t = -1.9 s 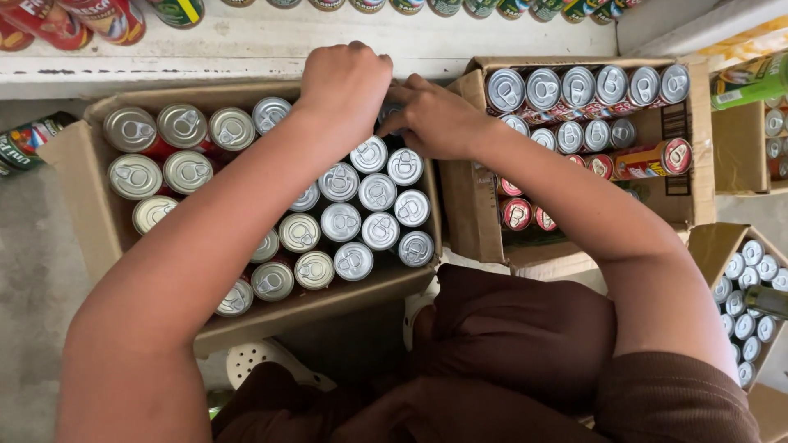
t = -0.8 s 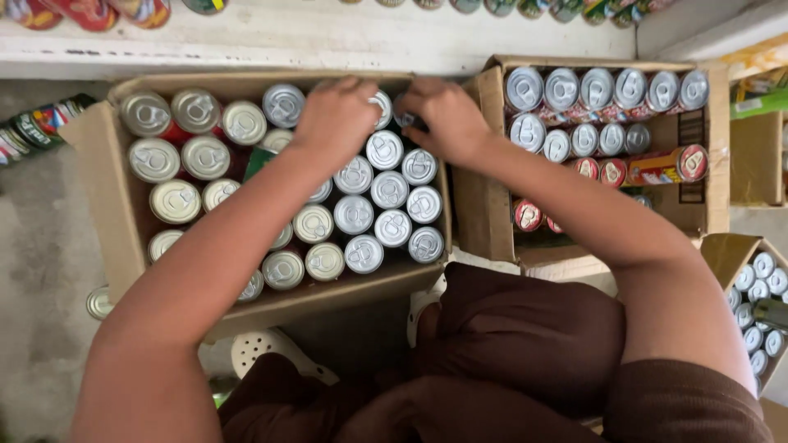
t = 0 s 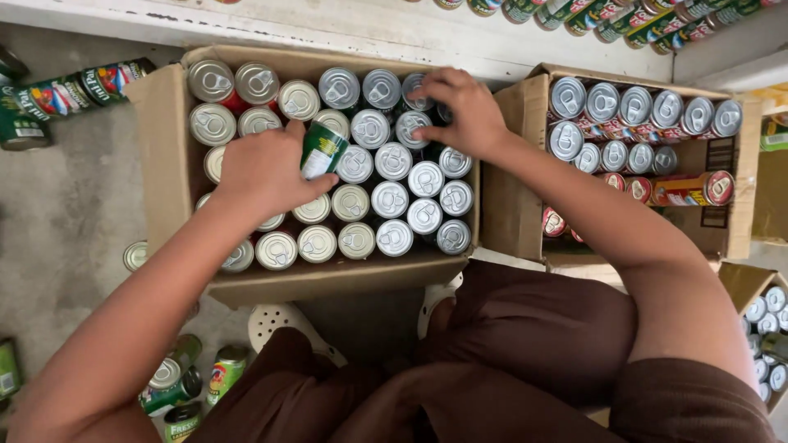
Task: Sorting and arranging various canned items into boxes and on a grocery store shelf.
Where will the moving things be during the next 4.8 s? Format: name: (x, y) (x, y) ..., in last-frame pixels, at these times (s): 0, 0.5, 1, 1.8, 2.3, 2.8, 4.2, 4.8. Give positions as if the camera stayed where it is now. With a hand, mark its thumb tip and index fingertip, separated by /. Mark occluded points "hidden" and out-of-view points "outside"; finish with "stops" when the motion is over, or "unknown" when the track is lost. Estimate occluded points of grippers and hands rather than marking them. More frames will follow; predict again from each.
green sardine can with silver lid: (321, 151) (325, 129) (341, 111) (334, 125) (330, 125) (323, 130) (467, 99) (471, 94)
left hand: (335, 185)/(290, 147) (336, 147)/(315, 96) (356, 135)/(328, 93) (350, 150)/(319, 107) (346, 149)/(317, 108) (340, 155)/(312, 114) (472, 124)/(475, 70) (444, 118)/(455, 62)
right hand: (418, 141)/(412, 98) (428, 157)/(398, 126) (428, 174)/(400, 145) (423, 174)/(394, 145) (382, 204)/(396, 156) (419, 233)/(405, 188) (478, 130)/(495, 81) (472, 125)/(503, 69)

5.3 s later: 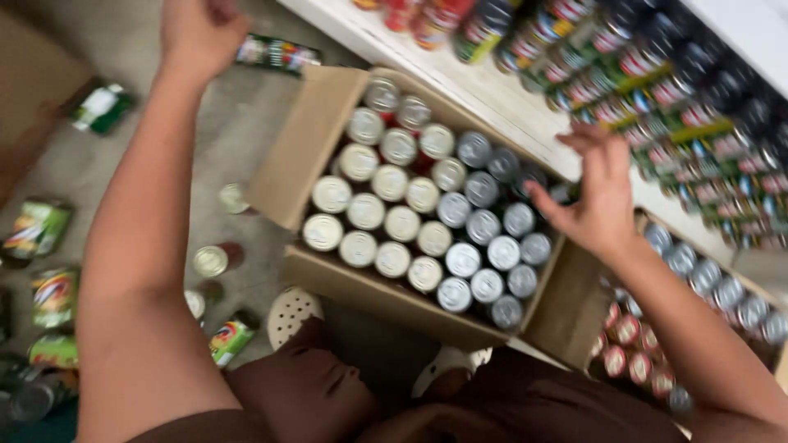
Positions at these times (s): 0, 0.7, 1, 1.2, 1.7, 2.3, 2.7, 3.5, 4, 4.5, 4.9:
green Uni-Pak sardine can: hidden (229, 46) (234, 51) (250, 64) (199, 69) (374, 94) (473, 206) (467, 210) (497, 219) (528, 218) (552, 249)
green Uni-Pak sardine can: (265, 52) (265, 52) (287, 62) (294, 73) (273, 55) (516, 199) (562, 256) (628, 234) (716, 288) (592, 263) (571, 281)
left hand: (247, 29)/(238, 17) (232, 73)/(216, 42) (245, 59)/(249, 34) (247, 58)/(248, 44) (214, 76)/(185, 62) (356, 110)/(357, 68) (463, 198)/(464, 157) (462, 175)/(460, 188) (493, 193)/(484, 195) (531, 242)/(540, 196) (547, 275)/(573, 230)
right hand: (529, 184)/(561, 139) (292, 77)/(286, 46) (309, 93)/(310, 51) (307, 89)/(311, 57) (283, 52)/(291, 54) (548, 221)/(546, 178) (607, 254)/(603, 210) (661, 277)/(586, 226) (734, 329)/(673, 249) (564, 290)/(608, 238) (556, 301)/(593, 262)

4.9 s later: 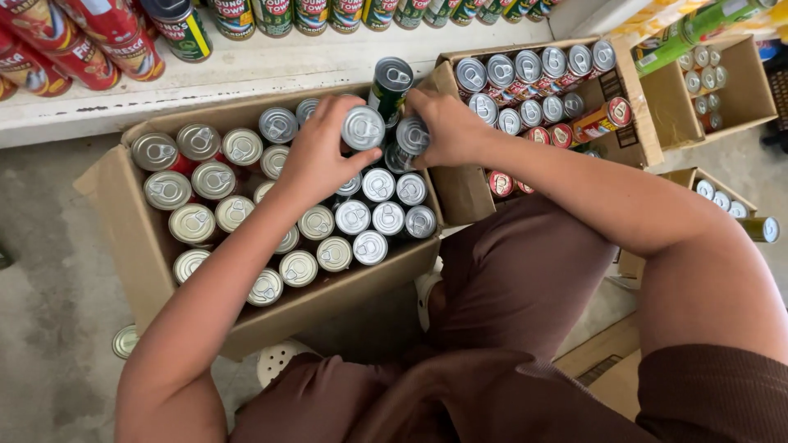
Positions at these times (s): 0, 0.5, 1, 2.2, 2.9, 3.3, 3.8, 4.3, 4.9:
green Uni-Pak sardine can: (361, 132) (353, 125) (366, 126) (374, 130) (373, 127) (373, 127) (357, 125) (342, 123) (342, 123)
green Uni-Pak sardine can: (408, 143) (406, 136) (405, 136) (411, 135) (413, 127) (413, 124) (377, 128) (327, 132) (327, 132)
green Uni-Pak sardine can: hidden hidden hidden hidden hidden hidden hidden (79, 185) (122, 164)
left hand: (378, 154)/(360, 103) (360, 151)/(343, 101) (375, 150)/(360, 98) (374, 157)/(355, 116) (374, 155)/(350, 120) (367, 154)/(343, 114) (57, 152)/(29, 143) (154, 204)/(157, 197) (149, 175)/(128, 183)
right hand: (413, 167)/(410, 113) (414, 158)/(409, 106) (410, 159)/(406, 110) (422, 157)/(415, 107) (420, 149)/(421, 100) (419, 148)/(426, 103) (282, 134)/(275, 106) (87, 169)/(65, 161) (150, 168)/(139, 154)

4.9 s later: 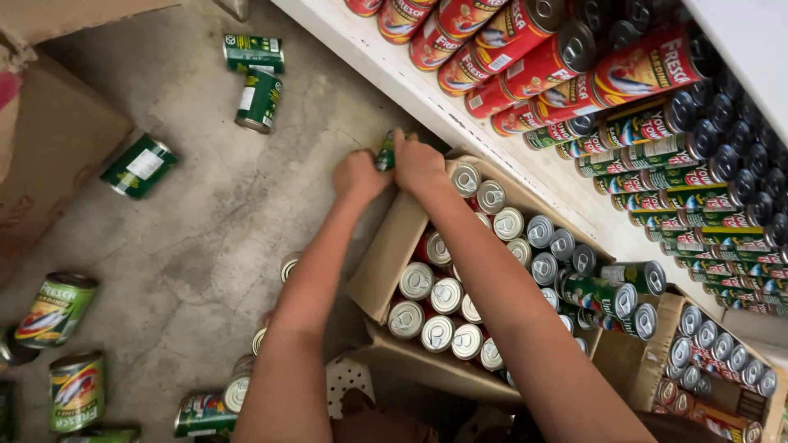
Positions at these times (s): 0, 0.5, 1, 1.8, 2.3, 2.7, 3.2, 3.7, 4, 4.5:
green Uni-Pak sardine can: (389, 151) (363, 166) (369, 208) (349, 210) (330, 200) (348, 187) (519, 225) (644, 326) (672, 357) (659, 373)
green Uni-Pak sardine can: (254, 53) (254, 53) (250, 54) (243, 190) (220, 179) (198, 168) (163, 151) outside (676, 432) outside
green Uni-Pak sardine can: (259, 100) (259, 100) (261, 85) (259, 251) stops
left hand: (390, 170)/(369, 159) (335, 135)/(325, 155) (288, 114)/(273, 44) (271, 191)/(240, 163) unknown
right hand: (403, 170)/(402, 153) (370, 195)/(373, 150) (379, 226)/(374, 187) (355, 231)/(361, 193) (334, 218)/(344, 183) (350, 205)/(362, 162) (523, 249)/(537, 198) (689, 352)/(674, 290) (722, 349)/(663, 325) (691, 359)/(642, 347)

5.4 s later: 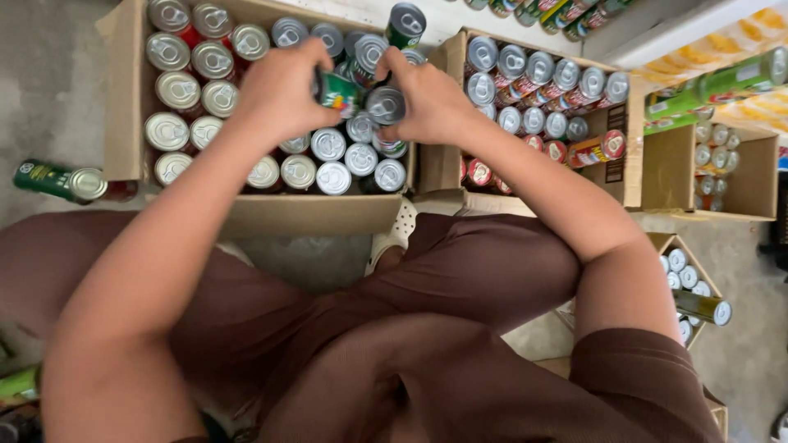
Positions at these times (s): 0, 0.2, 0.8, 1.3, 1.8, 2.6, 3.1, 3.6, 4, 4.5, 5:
green Uni-Pak sardine can: (387, 106) (395, 119) (400, 125) (404, 122) (403, 129) (405, 128) (403, 124) (406, 121) (404, 119) (390, 120) (376, 121)
green Uni-Pak sardine can: (337, 92) (352, 104) (371, 110) (377, 107) (376, 111) (377, 106) (379, 102) (380, 101) (377, 98) (359, 100) (342, 103)
left hand: (333, 121)/(323, 68) (351, 132)/(349, 80) (362, 132)/(377, 91) (369, 129)/(382, 85) (371, 139)/(378, 90) (365, 128)/(387, 83) (372, 128)/(381, 78) (374, 128)/(382, 83) (368, 124)/(378, 82) (247, 99)/(232, 43) outside
right hand: (379, 135)/(383, 74) (399, 142)/(394, 90) (405, 148)/(399, 102) (406, 147)/(403, 98) (410, 154)/(403, 106) (412, 150)/(407, 102) (410, 147)/(406, 94) (413, 142)/(414, 89) (411, 138)/(414, 108) (269, 57)/(268, 40) (32, 162)/(14, 151)

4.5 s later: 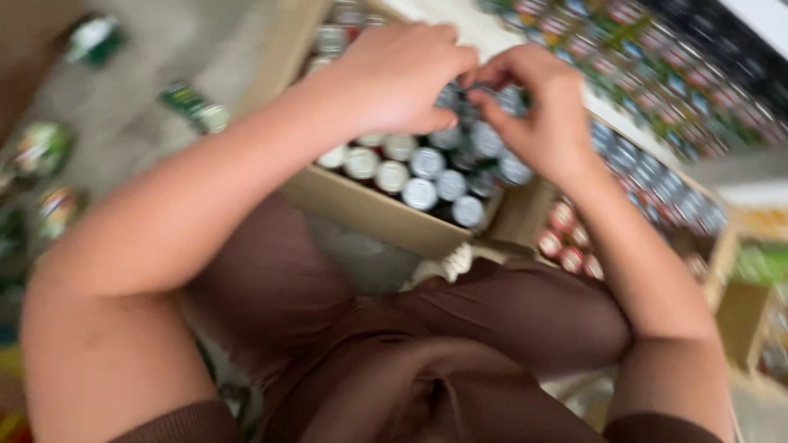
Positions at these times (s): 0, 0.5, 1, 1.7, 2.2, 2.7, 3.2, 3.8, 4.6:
green Uni-Pak sardine can: (505, 178) (496, 176) (486, 174) stops
green Uni-Pak sardine can: (487, 153) (474, 151) (461, 149) stops
green Uni-Pak sardine can: (183, 101) (183, 101) (178, 107) (214, 77) (204, 71) outside (481, 32) (454, 60) (451, 221)
green Uni-Pak sardine can: (94, 39) (94, 39) (94, 39) (98, 62) (138, 70) outside (390, 8) (395, 57) (430, 189)
left hand: (442, 120)/(456, 77) (152, 88)/(132, 70) (174, 95)/(138, 98) (99, 79)/(62, 46) (86, 57)/(132, 58) outside (366, 9)/outside (389, 64)/(398, 13) (427, 210)/(439, 173)
right hand: (478, 98)/(487, 86) (234, 98)/(227, 84) (179, 94)/(179, 77) (194, 48)/(180, 61) (187, 48)/(175, 59) outside (495, 41)/(479, 14) (444, 78)/(480, 16) (455, 246)/(466, 194)

